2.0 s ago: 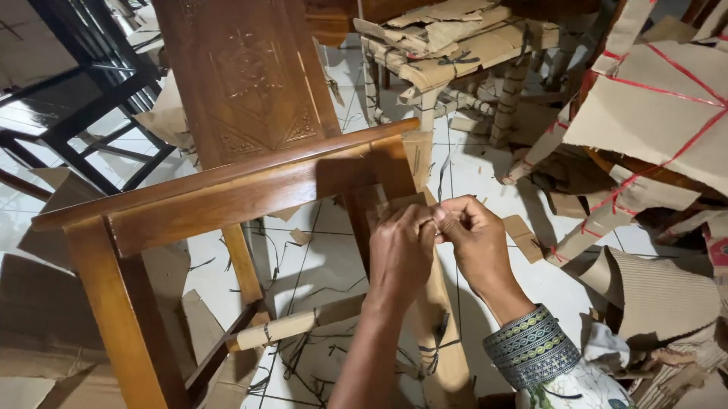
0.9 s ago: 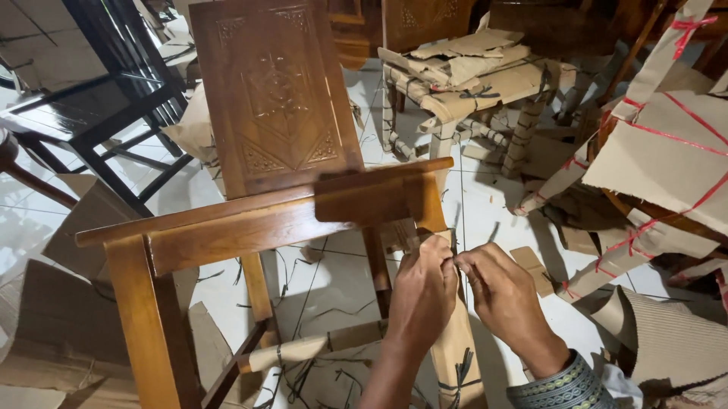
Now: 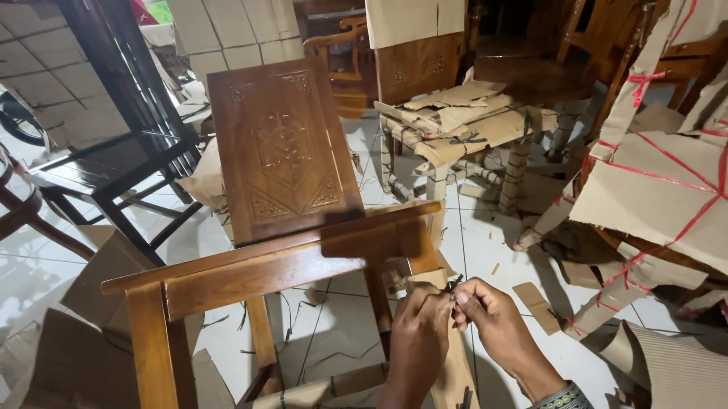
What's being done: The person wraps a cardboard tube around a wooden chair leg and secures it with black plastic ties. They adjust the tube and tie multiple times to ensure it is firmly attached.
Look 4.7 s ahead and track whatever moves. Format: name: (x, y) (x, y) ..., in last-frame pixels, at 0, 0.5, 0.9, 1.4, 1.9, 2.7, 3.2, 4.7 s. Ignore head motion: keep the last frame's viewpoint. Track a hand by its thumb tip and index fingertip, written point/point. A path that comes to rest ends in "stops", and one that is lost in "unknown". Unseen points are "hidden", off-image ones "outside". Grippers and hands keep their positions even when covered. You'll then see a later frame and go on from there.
left hand: (445, 303)/(448, 299) (432, 300)/(436, 309) (435, 294)/(446, 306) (418, 307)/(419, 307) (460, 398)/(449, 375) outside outside outside
right hand: (458, 292)/(455, 308) (464, 286)/(473, 308) (472, 273)/(475, 284) (474, 284)/(473, 288) (464, 391)/(473, 352) outside outside outside

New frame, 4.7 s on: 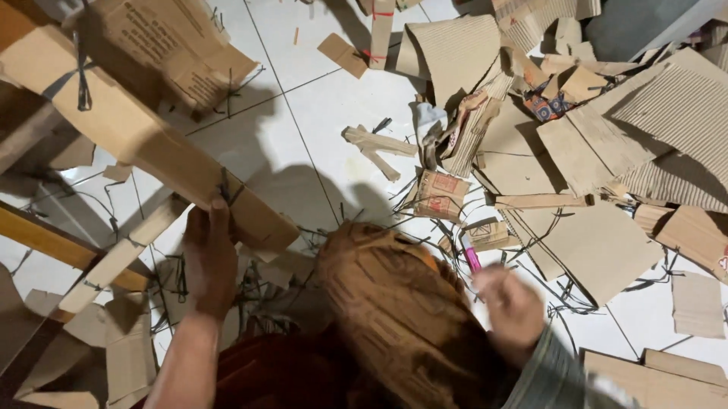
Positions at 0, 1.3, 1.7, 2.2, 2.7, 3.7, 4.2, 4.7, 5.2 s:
long black plastic strip: hidden (474, 177) (468, 102) (260, 202) (232, 150) (249, 160) (262, 166) (269, 177) (267, 182)
left hand: (217, 203)/(227, 214) (217, 182)/(237, 206) (199, 198)/(139, 193) (233, 183)/(264, 185) (264, 176)/(266, 192) (258, 174)/(277, 185) (263, 185)/(281, 191) (262, 181)/(271, 189) (253, 183)/(266, 190)
right hand: (484, 281)/(473, 288) (480, 159)/(482, 163) (460, 124)/(465, 117) (312, 232)/(315, 237) (255, 168)/(246, 167) (250, 156)/(246, 178) (270, 170)/(263, 172) (267, 176)/(262, 164) (276, 178)/(276, 192)

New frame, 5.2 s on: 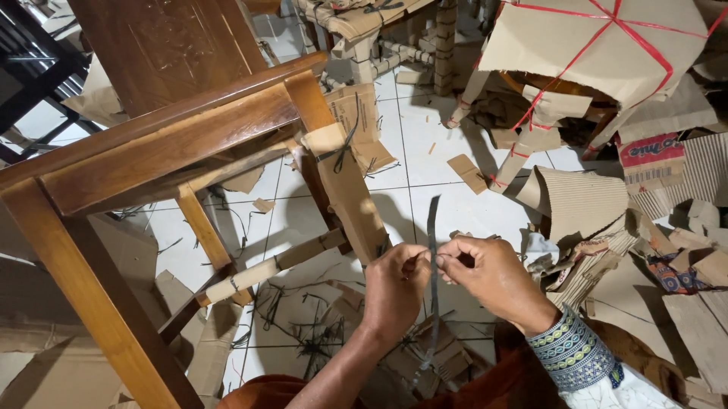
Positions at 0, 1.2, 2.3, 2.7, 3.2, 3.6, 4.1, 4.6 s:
long black plastic strip: (433, 261) (436, 255) (432, 286) (421, 257) (422, 273) (492, 217) (348, 286) (304, 297)
split black plastic strand: hidden hidden hidden hidden hidden (75, 341) outside (213, 367)
left hand: (423, 258)/(431, 267) (421, 256)/(424, 256) (436, 261)/(433, 257) (419, 264)/(416, 275) (318, 262)/(302, 278) (61, 336)/(88, 338) outside (210, 375)/(217, 372)
right hand: (441, 261)/(436, 271) (450, 251)/(441, 249) (431, 276)/(424, 280) (439, 271)/(428, 275) (515, 219)/(525, 214) (494, 205)/(492, 211) (345, 281)/(347, 292) (310, 302)/(313, 315)

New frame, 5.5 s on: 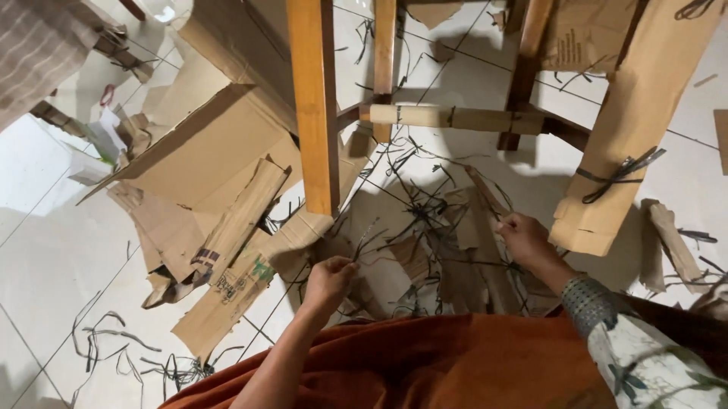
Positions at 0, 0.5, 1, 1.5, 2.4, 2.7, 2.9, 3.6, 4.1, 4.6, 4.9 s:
long black plastic strip: (498, 218) (498, 222) (488, 227) (437, 211) hidden hidden hidden hidden hidden hidden hidden
split black plastic strand: (359, 250) (372, 271) hidden hidden hidden hidden hidden hidden hidden hidden hidden
folded notched cardboard piece: (305, 231) (305, 231) (303, 231) (267, 215) (232, 125) (373, 86) (354, 101) (333, 124) (331, 117) stops
left hand: (357, 266)/(357, 266) (369, 272)/(368, 271) (273, 254)/(287, 253) (225, 236)/(233, 238) (257, 309)/(260, 265) (340, 251)/(337, 236) (272, 205)/(294, 197) (299, 170)/(295, 173) (284, 150)/(269, 135) (297, 146)/(285, 123) (305, 136)/(278, 112)
right hand: (498, 223)/(499, 231) (498, 227)/(500, 227) (488, 227)/(491, 232) (441, 218)/(441, 224) (358, 158)/(330, 135) (353, 133)/(345, 127) (336, 144)/(324, 132) (323, 178)/(325, 162) (314, 171)/(342, 141) (310, 177)/(336, 130) (318, 175)/(344, 135)

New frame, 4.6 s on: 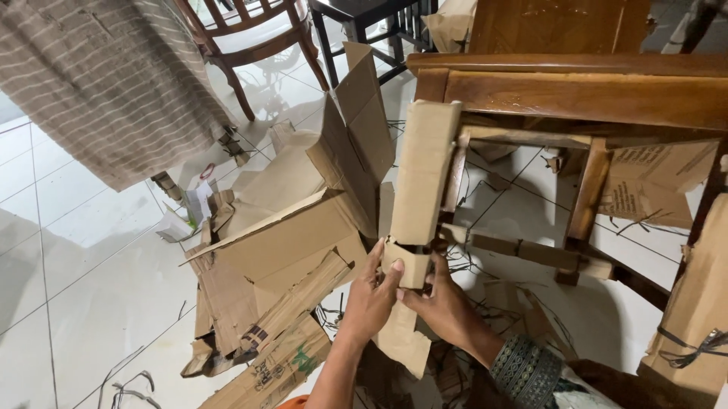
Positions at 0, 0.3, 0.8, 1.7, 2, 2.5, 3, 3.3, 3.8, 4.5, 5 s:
folded notched cardboard piece: (413, 236) (414, 234) (415, 228) (414, 219) (408, 220) (409, 218) (413, 221) (408, 218) (428, 219) (399, 205) (404, 183)
left hand: (398, 261)/(383, 237) (407, 255)/(380, 228) (413, 224)/(392, 208) (408, 206)/(381, 169) (415, 262)/(389, 218) (423, 247)/(403, 233) (412, 235)/(389, 213) (402, 229)/(379, 211) (419, 253)/(405, 213) (423, 226)/(405, 182) (408, 232)/(355, 173)
right hand: (399, 288)/(422, 249) (405, 286)/(427, 253) (401, 293)/(429, 259) (405, 269)/(435, 237) (408, 264)/(431, 235) (413, 259)/(430, 235) (414, 262)/(436, 241) (416, 261)/(438, 241) (425, 278)/(435, 276) (418, 239)/(415, 249) (437, 233)/(419, 224)

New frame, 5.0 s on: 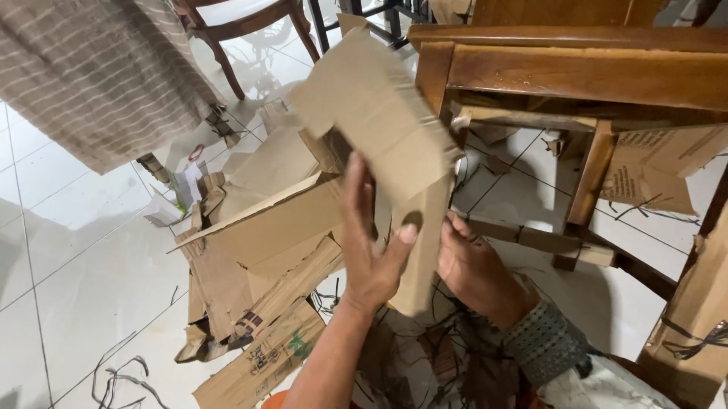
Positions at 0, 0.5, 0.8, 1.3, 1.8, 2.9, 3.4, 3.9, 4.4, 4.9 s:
folded notched cardboard piece: (409, 170) (402, 193) (415, 182) (414, 183) (411, 180) (417, 179) (412, 192) stops
left hand: (415, 225)/(358, 159) (390, 193)/(364, 167) (403, 182)/(394, 158) (427, 210)/(385, 186) (422, 208)/(377, 171) (425, 232)/(402, 173) (422, 252)/(404, 195) (421, 244)/(395, 187) (424, 234)/(391, 186) (420, 259)/(386, 217)
right hand: (442, 223)/(423, 213) (422, 251)/(409, 242) (427, 238)/(419, 245) (431, 235)/(423, 239) (426, 235)/(418, 245) (435, 236)/(441, 200) (425, 191)/(454, 166) (420, 174)/(426, 186) (409, 189)/(423, 183) (406, 198)/(428, 195)

